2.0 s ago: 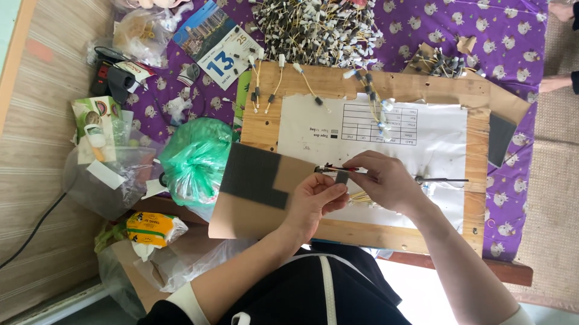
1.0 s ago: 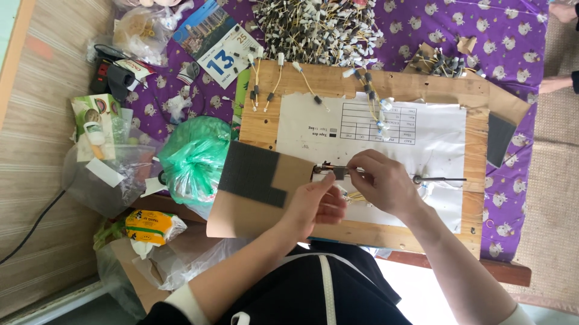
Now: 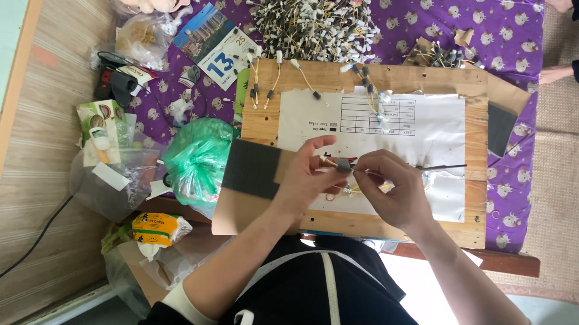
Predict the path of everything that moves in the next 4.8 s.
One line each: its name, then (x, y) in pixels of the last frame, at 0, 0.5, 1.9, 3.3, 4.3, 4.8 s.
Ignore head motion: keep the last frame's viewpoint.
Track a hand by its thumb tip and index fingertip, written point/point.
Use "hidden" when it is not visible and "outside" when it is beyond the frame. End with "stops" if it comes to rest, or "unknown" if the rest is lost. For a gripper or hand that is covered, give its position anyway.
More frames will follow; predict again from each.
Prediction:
yellow wire with white connector: (344, 166) (348, 179) (311, 103) stops
small gray foam strip: (344, 165) (348, 179) (301, 112) stops
small gray foam strip: hidden hidden hidden (297, 175) (338, 167) (340, 164)
left hand: (347, 171)/(335, 142) (350, 201)/(356, 149) (281, 201)/(284, 196) (291, 180)/(293, 172) (336, 173)/(333, 170) (338, 165)/(330, 174)
right hand: (358, 173)/(355, 173) (359, 182)/(358, 190) (363, 195)/(358, 195) (338, 161)/(337, 159) (351, 161)/(345, 156) (352, 159)/(348, 157)

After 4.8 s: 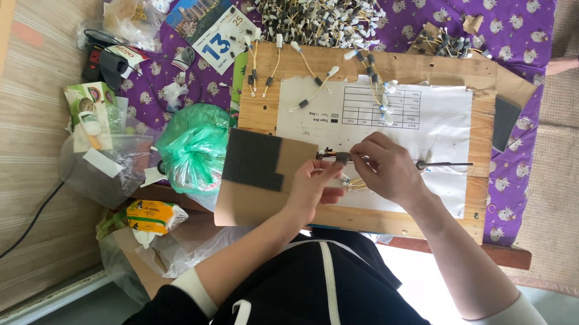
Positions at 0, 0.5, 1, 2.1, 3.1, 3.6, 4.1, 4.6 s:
yellow wire with white connector: (341, 156) (350, 175) (347, 172) (327, 84) stops
small gray foam strip: (342, 158) (350, 179) (348, 171) (333, 94) stops
yellow wire with white connector: hidden hidden hidden hidden (328, 156) (338, 154) stops
small gray foam strip: hidden hidden hidden hidden (280, 193) (339, 164) (339, 163) (342, 157)
left hand: (342, 161)/(332, 169) (345, 176)/(349, 165) (330, 153)/(344, 147) (286, 177)/(291, 168) (288, 202)/(278, 193) (337, 172)/(333, 166) (339, 164)/(334, 164) (344, 163)/(345, 184)
right hand: (356, 154)/(352, 152) (359, 166)/(357, 173) (364, 174)/(359, 180) (386, 196)/(383, 190) (338, 155)/(333, 153) (352, 156)/(344, 150) (353, 159)/(345, 152) (354, 153)/(350, 150)

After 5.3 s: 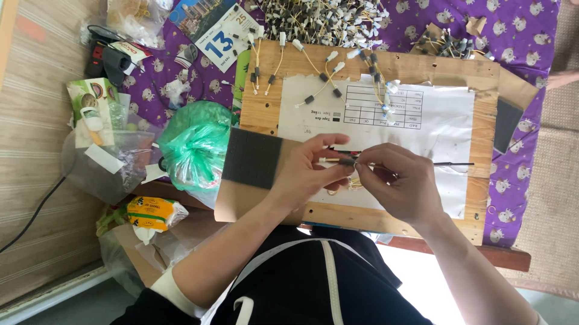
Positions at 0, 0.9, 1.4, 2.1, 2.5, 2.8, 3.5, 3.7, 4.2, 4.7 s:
yellow wire with white connector: (344, 161) (364, 171) (324, 67) stops
yellow wire with white connector: hidden hidden hidden (370, 184) (346, 150) (343, 134) (339, 152) stops
small gray foam strip: hidden hidden hidden hidden (274, 147) (279, 145) (313, 126) (312, 135) (342, 161) (341, 159)
left hand: (354, 171)/(349, 141) (361, 180)/(372, 168) (280, 135)/(293, 131) (270, 161)/(269, 145) (277, 161)/(265, 146) (290, 151)/(269, 145) (321, 149)/(304, 133) (319, 155)/(306, 147) (344, 171)/(336, 169) (343, 164)/(334, 166)
right hand: (359, 163)/(357, 164) (362, 174)/(358, 183) (373, 179)/(371, 178) (375, 181)/(373, 181) (366, 169)/(361, 161) (366, 166)/(355, 144) (352, 153)/(350, 147) (353, 155)/(351, 148) stops

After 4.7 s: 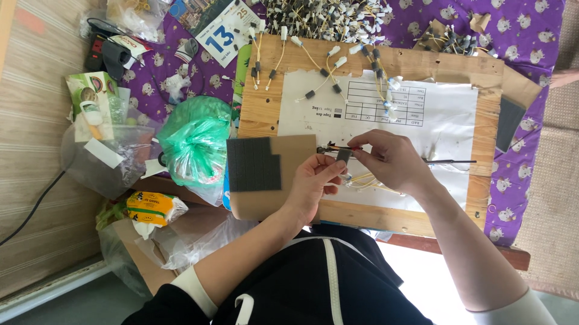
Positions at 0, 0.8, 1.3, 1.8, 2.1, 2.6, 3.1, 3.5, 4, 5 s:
yellow wire with white connector: (342, 148) (346, 153) (349, 159) (348, 163) (350, 177) (346, 168) (305, 94) stops
small gray foam strip: (343, 156) (347, 153) (350, 160) (348, 160) (352, 176) (316, 132) (290, 99) stops
yellow wire with white connector: hidden hidden hidden hidden hidden hidden (388, 181) (341, 154) (337, 149) (340, 147)
small gray foam strip: hidden hidden hidden hidden hidden hidden hidden hidden (309, 164) (344, 157)
left hand: (346, 161)/(336, 164) (334, 147)/(354, 164) (355, 171)/(354, 142) (338, 157)/(349, 132) (352, 188)/(368, 157) (340, 163)/(352, 149) (273, 172)/(281, 153) (269, 176)/(276, 161) (307, 178)/(301, 166) (347, 163)/(337, 168)
right hand: (359, 153)/(351, 146) (361, 153)/(358, 153) (366, 161)/(363, 161) (363, 169)/(360, 172) (363, 179)/(357, 187) (363, 175)/(354, 173) (393, 202)/(374, 200) (344, 159)/(339, 156) (353, 153)/(346, 146) (354, 150)/(347, 144)

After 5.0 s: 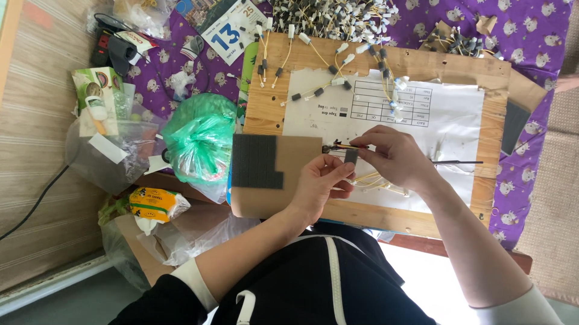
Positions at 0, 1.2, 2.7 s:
yellow wire with white connector: (346, 147) (353, 154) (307, 96)
small gray foam strip: (351, 157) (356, 149) (305, 93)
left hand: (353, 164)/(343, 168) (331, 132)/(356, 144) (307, 111)/(308, 91)
right hand: (361, 151)/(353, 145) (368, 157)/(366, 159) (383, 171)/(379, 167)

